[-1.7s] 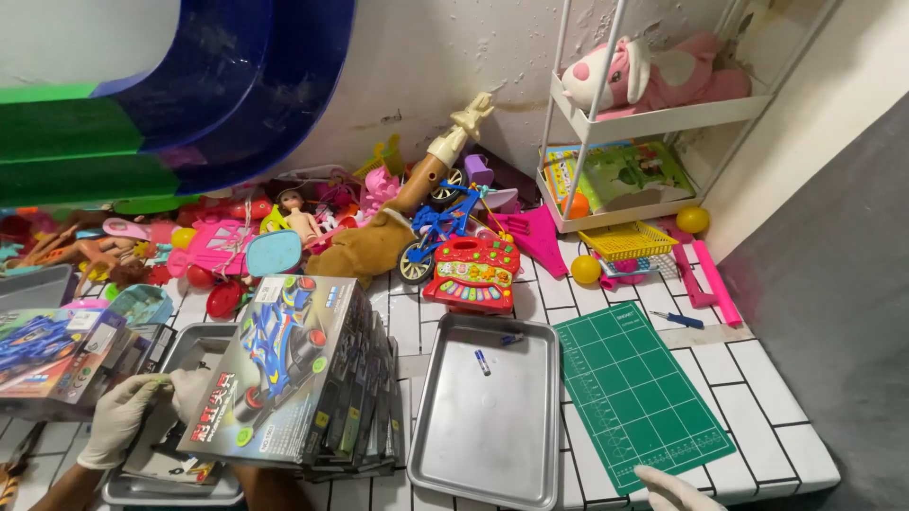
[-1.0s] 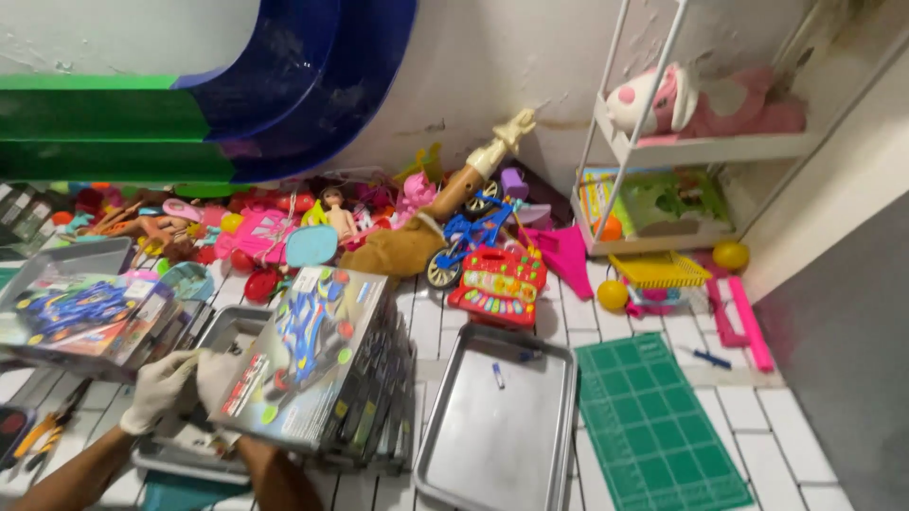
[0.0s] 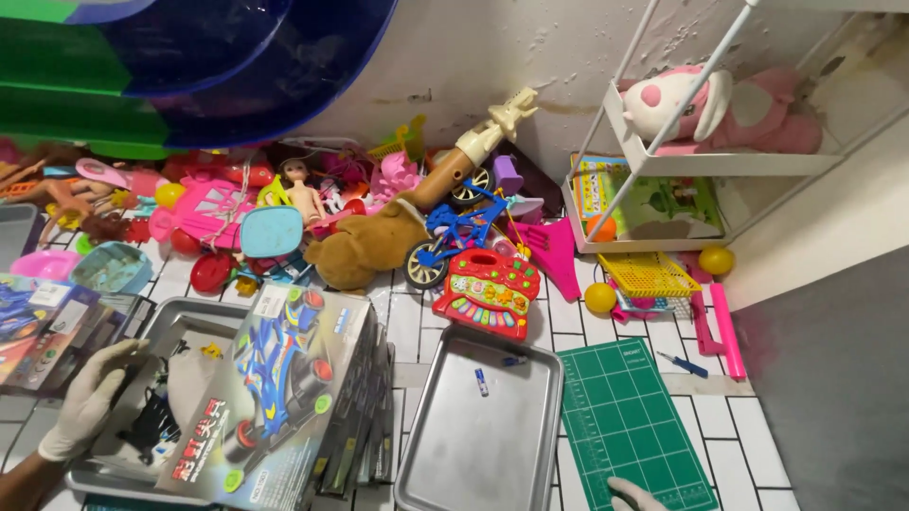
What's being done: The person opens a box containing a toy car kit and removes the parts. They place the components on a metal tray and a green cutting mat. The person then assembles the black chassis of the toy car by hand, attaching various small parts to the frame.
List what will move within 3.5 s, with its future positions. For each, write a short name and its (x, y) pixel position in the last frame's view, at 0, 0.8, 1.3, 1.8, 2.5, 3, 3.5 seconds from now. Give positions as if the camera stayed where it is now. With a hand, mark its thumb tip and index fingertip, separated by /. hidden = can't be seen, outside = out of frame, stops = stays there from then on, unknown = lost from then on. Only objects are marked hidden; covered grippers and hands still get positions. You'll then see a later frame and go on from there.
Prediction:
printed toy car box lid: (270, 397) (270, 397) (270, 397) (270, 397) (266, 389) (262, 392) (606, 407)
left hand: (123, 365)/(135, 337) (142, 368)/(144, 340) (144, 365)/(147, 341) (174, 389)/(183, 384) (253, 497)/outside (270, 487)/(241, 485) (545, 437)/(503, 409)
right hand: (616, 487)/(611, 467) (602, 493)/(600, 477) (605, 481)/(603, 466) (600, 463)/(599, 458) (657, 406)/(655, 387) (650, 436)/(675, 389) (702, 381)/(685, 373)

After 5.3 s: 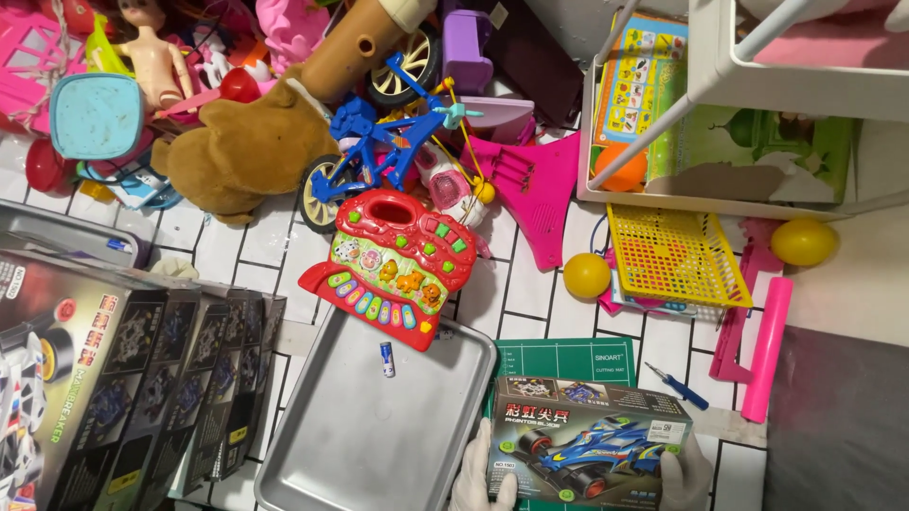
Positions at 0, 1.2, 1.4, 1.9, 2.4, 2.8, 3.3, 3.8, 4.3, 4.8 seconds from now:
printed toy car box lid: (588, 447) (593, 449) (598, 449) (599, 442) (588, 464) (581, 437) (581, 407) (573, 439) (571, 448) (570, 454)
left hand: (511, 475)/(484, 424) (512, 474)/(487, 426) (514, 482)/(488, 424) (508, 481)/(483, 427) (511, 485)/(483, 423) outside/(484, 446) (473, 477)/(491, 444) (498, 430)/(500, 393) (502, 429)/(499, 387) (507, 416)/(498, 383)

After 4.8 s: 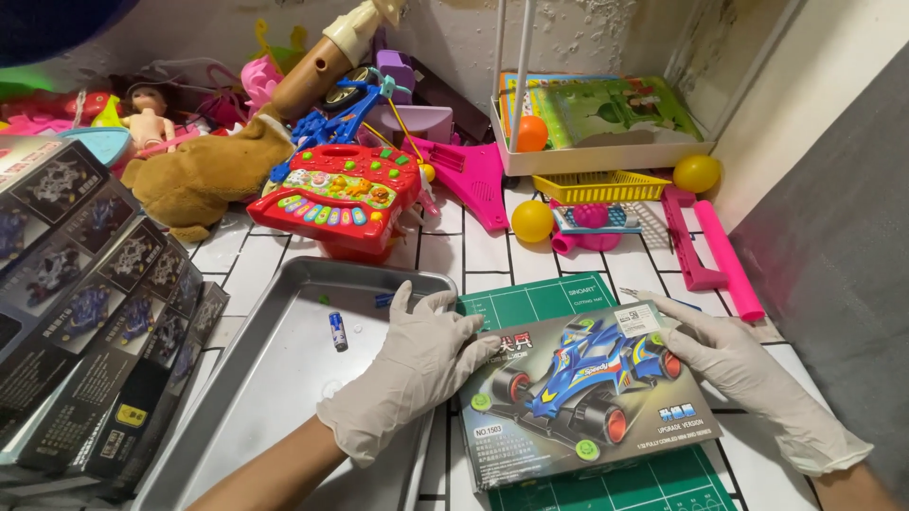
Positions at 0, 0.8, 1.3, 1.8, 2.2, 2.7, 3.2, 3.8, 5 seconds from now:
printed toy car box lid: (585, 395) (587, 399) (609, 364) (653, 240) (670, 136) (650, 138) (644, 167) stops
plain cardboard box base: hidden hidden (619, 459) (619, 459) (590, 399) (596, 398) (590, 390) (621, 378) (319, 374)
black toy car chassis: hidden hidden hidden (545, 362) (545, 362) (545, 362) (545, 362) (555, 351) (281, 377)
blue toy car body shell: hidden hidden hidden (564, 425) (564, 425) (564, 425) (564, 425) (585, 412) (324, 401)
left hand: (494, 349)/(477, 329) (497, 327)/(491, 306) (477, 302)/(488, 298) (434, 274)/(421, 215) (502, 381)/(512, 347) (506, 391)/(517, 361) (498, 392)/(507, 357) (484, 344)/(467, 299) (177, 438)/(158, 402)
right hand: (661, 335)/(640, 298) (667, 326)/(641, 305) (736, 309)/(684, 280) (785, 339)/(772, 256) (731, 216)/(745, 177) (700, 180)/(682, 142) (628, 350)/(620, 302) (689, 321)/(672, 305) (677, 311)/(641, 304)

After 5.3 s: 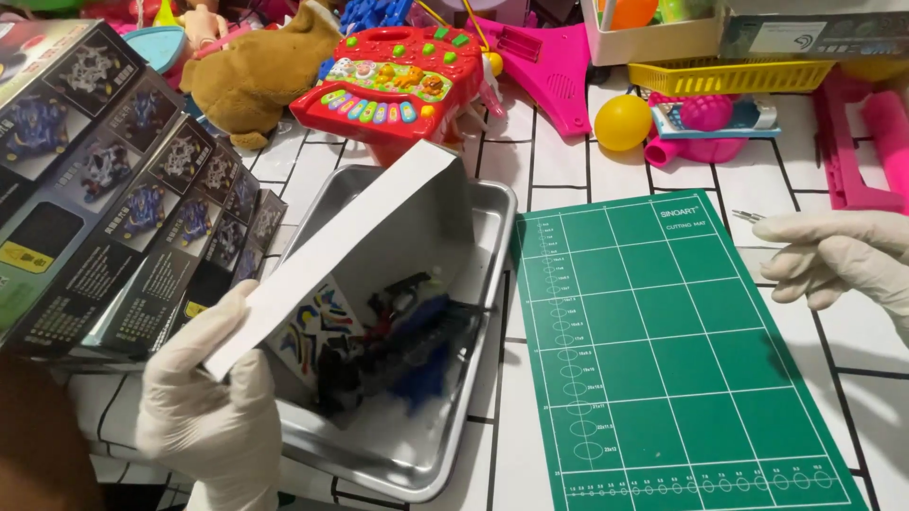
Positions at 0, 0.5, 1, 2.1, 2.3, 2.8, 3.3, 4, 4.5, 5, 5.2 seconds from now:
plain cardboard box base: (355, 284) (350, 275) (352, 262) (525, 277) (527, 289) (663, 185) outside outside outside stops
black toy car chassis: (412, 341) (434, 370) (434, 370) (434, 370) (434, 370) (434, 370) (434, 370) (434, 370) (434, 370) (441, 350) (423, 330)
blue toy car body shell: (423, 376) (440, 308) stops
white-backed sticker sheet: (313, 329) (347, 347) (380, 364) (371, 376) stops
left hand: (242, 347)/(219, 314) (282, 377)/(243, 354) (208, 391)/(217, 339) (341, 187)/(364, 163) (359, 171)/(389, 155) (343, 191)/(395, 163) (385, 301)/(396, 263) (376, 307)/(382, 272) (401, 308)/(413, 263) (435, 310)/(463, 285) (425, 289)/(440, 265)
right hand: (823, 240)/(767, 232) (822, 244)/(769, 235) (800, 255)/(754, 236) (705, 335)/(726, 270) (726, 324)/(711, 288) (858, 259)/(830, 251) outside/(903, 13) (821, 7)/outside (769, 139)/(764, 102) (734, 240)/(721, 220) (739, 240)/(729, 220)

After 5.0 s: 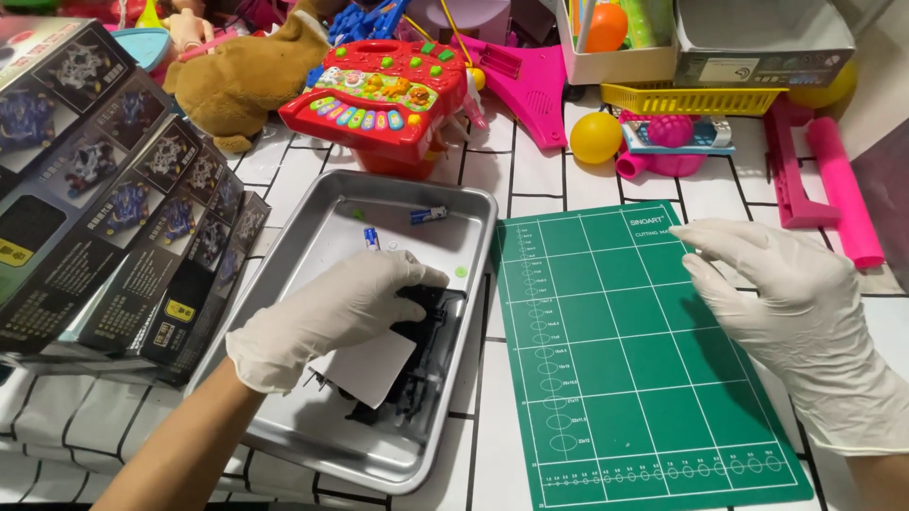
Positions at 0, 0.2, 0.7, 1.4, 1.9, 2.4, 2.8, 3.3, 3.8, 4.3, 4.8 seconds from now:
black toy car chassis: (423, 352) (406, 332) (402, 261) (622, 334) (617, 329) (620, 328) (622, 331) (625, 329) stops
left hand: (417, 315)/(444, 291) (407, 294)/(422, 270) (393, 225)/(403, 184) (600, 280)/(603, 265) (553, 402)/(528, 277) (539, 380)/(546, 269) (523, 373)/(549, 268) (601, 405)/(607, 294) (603, 409)/(611, 301) (606, 409)/(610, 298) (615, 384)/(611, 288)
right hand: (694, 250)/(682, 231) (698, 250)/(689, 231) (704, 247)/(699, 225) (627, 352)/(626, 315) (626, 342)/(621, 327) (643, 345)/(620, 322) (650, 348)/(624, 324) (647, 343)/(635, 316) (644, 342)/(633, 314) (646, 340)/(636, 313) (659, 304)/(649, 267)

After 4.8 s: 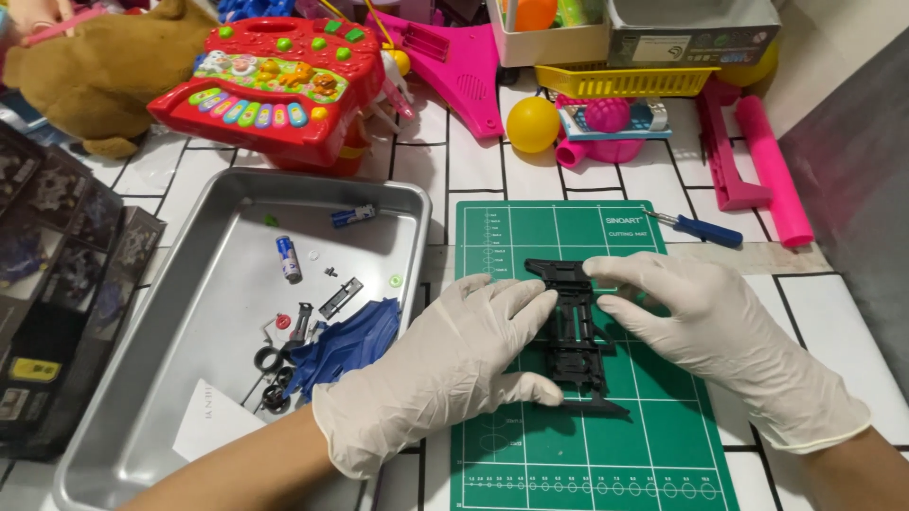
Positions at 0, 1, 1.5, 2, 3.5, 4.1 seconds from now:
tiny black plastic part: (331, 271) hidden hidden (568, 288) hidden hidden
left hand: (562, 403)/(552, 295) (326, 281)/(342, 277) (327, 273)/(369, 259) (545, 316)/(569, 277) (572, 370)/(557, 259) (573, 375)/(554, 260)
right hand: (604, 305)/(592, 267) (608, 290)/(594, 238) (606, 289)/(590, 242) (587, 321)/(577, 276) (588, 276)/(588, 247) (580, 286)/(577, 263)

